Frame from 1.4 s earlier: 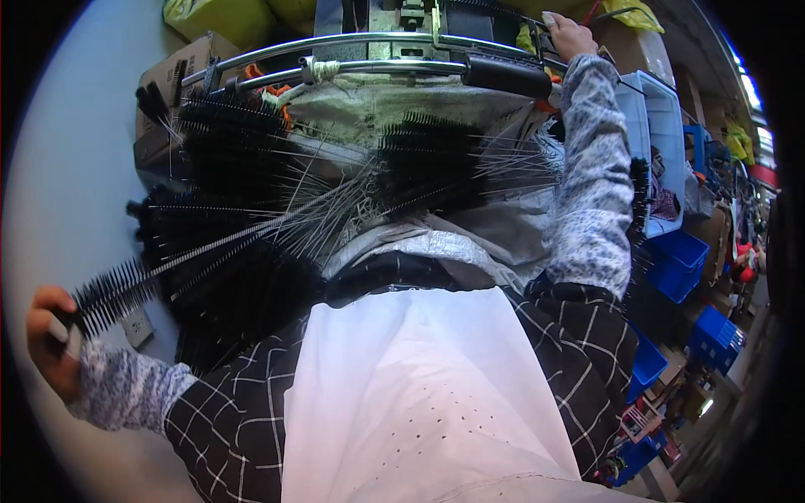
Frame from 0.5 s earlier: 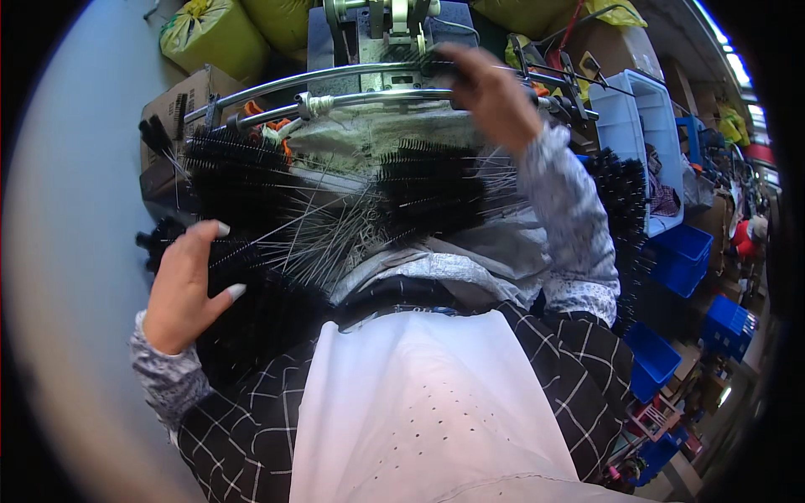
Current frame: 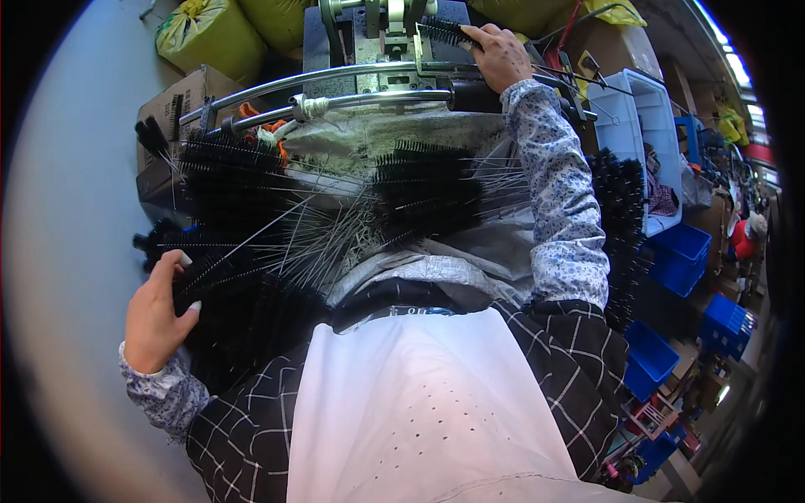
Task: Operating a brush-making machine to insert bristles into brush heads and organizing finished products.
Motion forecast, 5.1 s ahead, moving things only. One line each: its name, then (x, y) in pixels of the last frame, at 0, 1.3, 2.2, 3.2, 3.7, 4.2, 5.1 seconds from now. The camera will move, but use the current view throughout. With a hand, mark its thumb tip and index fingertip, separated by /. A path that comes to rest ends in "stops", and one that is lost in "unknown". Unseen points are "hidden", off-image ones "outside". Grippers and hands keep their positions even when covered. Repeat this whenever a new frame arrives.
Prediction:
black wire-stem bottle brush: (484, 41) (494, 35) (447, 27) hidden hidden hidden hidden
black wire-stem bottle brush: (229, 255) (172, 311) (196, 302) (367, 203) (471, 40) (479, 31) (438, 25)
black wire-stem bottle brush: hidden hidden hidden hidden hidden (239, 258) (236, 334)
sliding metal carriage with black grip: (485, 96) (484, 97) (435, 96) (485, 96) (485, 96) (485, 96) (428, 97)
left hand: (193, 307)/(180, 258) (62, 356)/(51, 326) (65, 331)/(58, 307) (303, 246)/(271, 183) (271, 341)/(262, 292) (183, 343)/(180, 322) (158, 405)/(121, 387)
right hand: (472, 44)/(465, 27) (503, 47)/(511, 31) (462, 44)/(470, 29) (386, 198)/(366, 162) (471, 45)/(464, 28) (470, 35)/(456, 15) (454, 41)/(460, 31)

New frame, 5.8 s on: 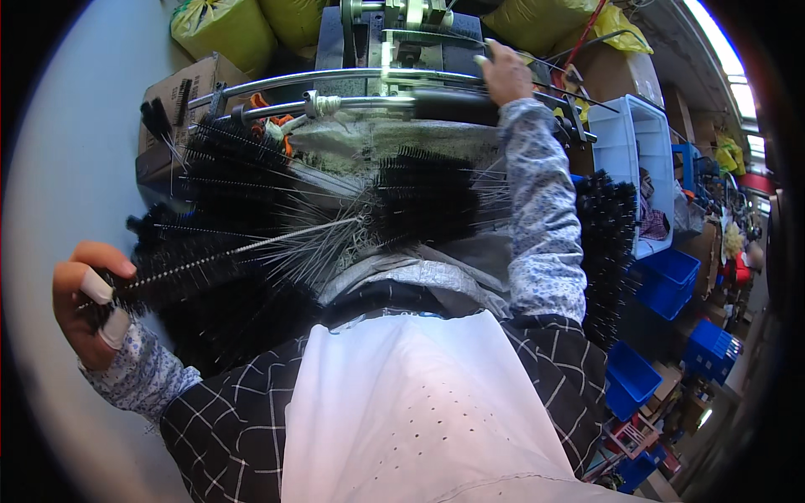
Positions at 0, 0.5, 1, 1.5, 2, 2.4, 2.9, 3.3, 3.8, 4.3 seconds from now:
black wire-stem bottle brush: (468, 40) (506, 49) hidden hidden hidden hidden hidden hidden hidden hidden
black wire-stem bottle brush: (226, 254) (281, 187) (389, 142) (489, 57) (488, 46) (506, 48) (421, 31) (437, 35) (505, 47) hidden
black wire-stem bottle brush: hidden hidden hidden (277, 195) (260, 183) (168, 205) (190, 220) (213, 203) (240, 176) (426, 101)
sliding metal carriage with black grip: (453, 106) (500, 112) (494, 111) (494, 111) (494, 111) (494, 112) (400, 102) (416, 103) (499, 110) hidden
left hand: (126, 318)/(98, 291) (140, 202)/(152, 145) (273, 177)/(270, 106) (206, 210)/(205, 173) (167, 200)/(166, 162) (49, 227)/(43, 209) (40, 204)/(50, 215) (58, 204)/(51, 192) (67, 177)/(76, 126) (316, 87)/(329, 57)
right hand: (480, 58)/(488, 43) (550, 67)/(545, 59) (407, 138)/(391, 105) (490, 62)/(483, 46) (490, 47)/(475, 30) (515, 66)/(526, 49) (442, 47)/(444, 42) (450, 54)/(458, 39) (538, 56)/(537, 48) (440, 126)/(426, 89)

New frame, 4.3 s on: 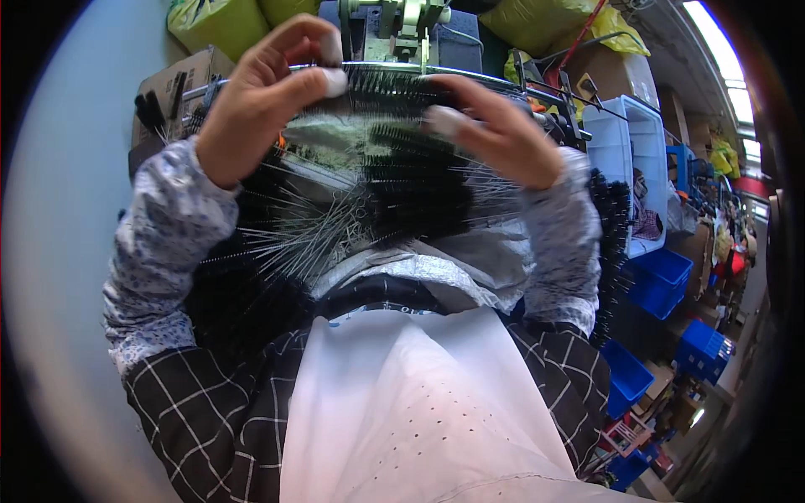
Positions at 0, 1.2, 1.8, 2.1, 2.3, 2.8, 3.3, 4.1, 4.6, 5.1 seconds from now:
black wire-stem bottle brush: (428, 97) (501, 46) (453, 35) (399, 27) (436, 32) (509, 47) hidden hidden hidden hidden
black wire-stem bottle brush: hidden (209, 144) (192, 155) (230, 131) (237, 121) (247, 115) (448, 81) (489, 54) (494, 44) (458, 35)
black wire-stem bottle brush: hidden hidden hidden hidden hidden hidden hidden (262, 163) (185, 124) (199, 126)
sliding metal carriage with black grip: hidden (493, 112) (434, 101) (376, 97) (411, 100) (498, 109) (495, 109) (487, 108) (487, 108) (439, 100)
left hand: (323, 76)/(336, 48) (94, 156)/(94, 105) (60, 139)/(62, 105) (70, 121)/(95, 48) (63, 122)/(90, 55) (69, 99)/(102, 50) (350, 47)/(352, 33) (185, 171)/(190, 138) (58, 144)/(60, 110) (65, 141)/(64, 93)
right hand: (442, 121)/(429, 85) (500, 58)/(509, 33) (465, 53)/(474, 44) (426, 47)/(427, 37) (448, 51)/(458, 38) (539, 54)/(544, 49) (478, 105)/(465, 75) (490, 62)/(484, 46) (498, 62)/(510, 37) (470, 54)/(478, 43)

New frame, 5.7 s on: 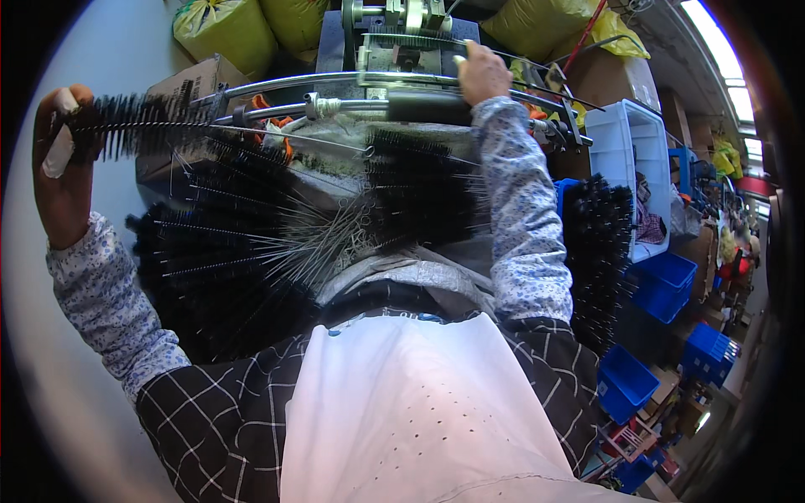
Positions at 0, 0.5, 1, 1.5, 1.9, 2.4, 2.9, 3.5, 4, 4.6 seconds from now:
black wire-stem bottle brush: (447, 40) (497, 49) hidden hidden hidden hidden hidden hidden hidden hidden
black wire-stem bottle brush: (211, 126) (254, 100) (412, 98) (476, 57) (472, 57) (492, 50) (439, 38) (456, 42) (503, 50) hidden
black wire-stem bottle brush: hidden hidden hidden hidden hidden (225, 188) (196, 180) (203, 168) (262, 120) (448, 77)
sliding metal carriage with black grip: (430, 107) (490, 112) (485, 114) (485, 114) (485, 114) (485, 114) (419, 106) (440, 109) (494, 115) (484, 114)
left hand: (68, 135)/(76, 90) (110, 106)/(140, 65) (323, 113)/(324, 64) (248, 189)/(272, 153) (218, 196)/(234, 160) (155, 225)/(165, 179) (72, 155)/(83, 104) (67, 152)/(78, 100) (114, 109)/(147, 59) (264, 147)/(267, 100)
right hand: (462, 61)/(470, 47) (535, 65)/(533, 58) (419, 113)/(416, 88) (477, 65)/(472, 52) (475, 63)/(468, 50) (495, 69)/(510, 45) (454, 56)/(459, 50) (473, 62)/(478, 50) (542, 63)/(540, 58) (452, 93)/(451, 69)

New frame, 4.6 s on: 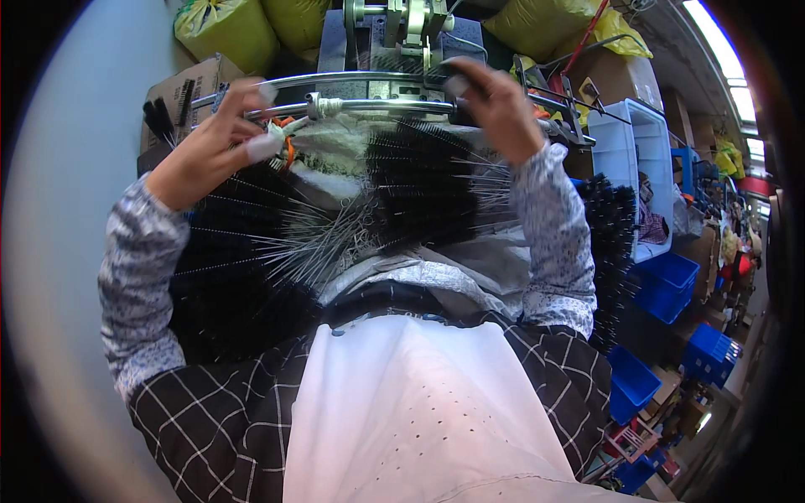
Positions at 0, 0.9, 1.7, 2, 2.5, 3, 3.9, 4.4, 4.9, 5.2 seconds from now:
black wire-stem bottle brush: (453, 75) (490, 46) (455, 40) (401, 33) (447, 37) (502, 48) hidden hidden hidden hidden
black wire-stem bottle brush: hidden (260, 186) (223, 161) (244, 146) (236, 155) (229, 138) (462, 82) (496, 60) (497, 49) (506, 52)
black wire-stem bottle brush: hidden hidden hidden hidden hidden hidden hidden (269, 200) (216, 171) (183, 150)
sliding metal carriage with black grip: (488, 116) (488, 116) (441, 107) (377, 104) (427, 104) (498, 112) stops
left hand: (267, 145)/(269, 98) (192, 174)/(194, 135) (92, 186)/(95, 123) (105, 165)/(112, 95) (86, 179)/(93, 109) (78, 162)/(76, 100) (279, 148)/(291, 88) (209, 205)/(216, 177) (101, 178)/(107, 147) (50, 216)/(61, 175)
right hand: (457, 92)/(456, 68) (491, 55)/(483, 35) (472, 58)/(479, 48) (418, 52)/(426, 41) (460, 57)/(468, 41) (520, 68)/(525, 52) (464, 97)/(464, 70) (494, 67)/(490, 49) (490, 55)/(488, 31) (517, 70)/(528, 54)

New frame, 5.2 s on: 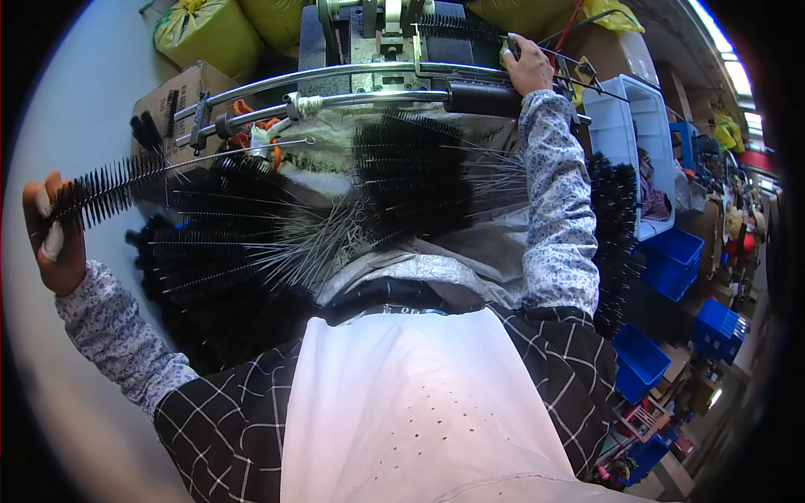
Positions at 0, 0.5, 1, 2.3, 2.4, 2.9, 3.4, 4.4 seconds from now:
black wire-stem bottle brush: (491, 34) (401, 22) (446, 26) hidden hidden hidden hidden hidden
black wire-stem bottle brush: (166, 169) (196, 151) (205, 138) (483, 48) (480, 45) (483, 44) (493, 34) (409, 24)
black wire-stem bottle brush: hidden hidden hidden (240, 247) (240, 247) (241, 241) (171, 242) (171, 234)
sliding metal carriage with black grip: (484, 98) (380, 97) (433, 97) (485, 100) (485, 100) (485, 100) (488, 98) (394, 96)
left hand: (45, 254)/(51, 210) (55, 210)/(65, 163) (43, 211)/(58, 142) (179, 258)/(175, 223) (179, 266)/(175, 233) (169, 249)/(166, 223) (61, 252)/(50, 232) (35, 252)/(41, 235)
right hand: (504, 51)/(513, 34) (422, 36)/(422, 32) (465, 44)/(470, 33) (484, 50)/(483, 33) (479, 49)/(477, 32) (480, 46)/(472, 31) (505, 53)/(517, 32) (428, 43)/(436, 31)

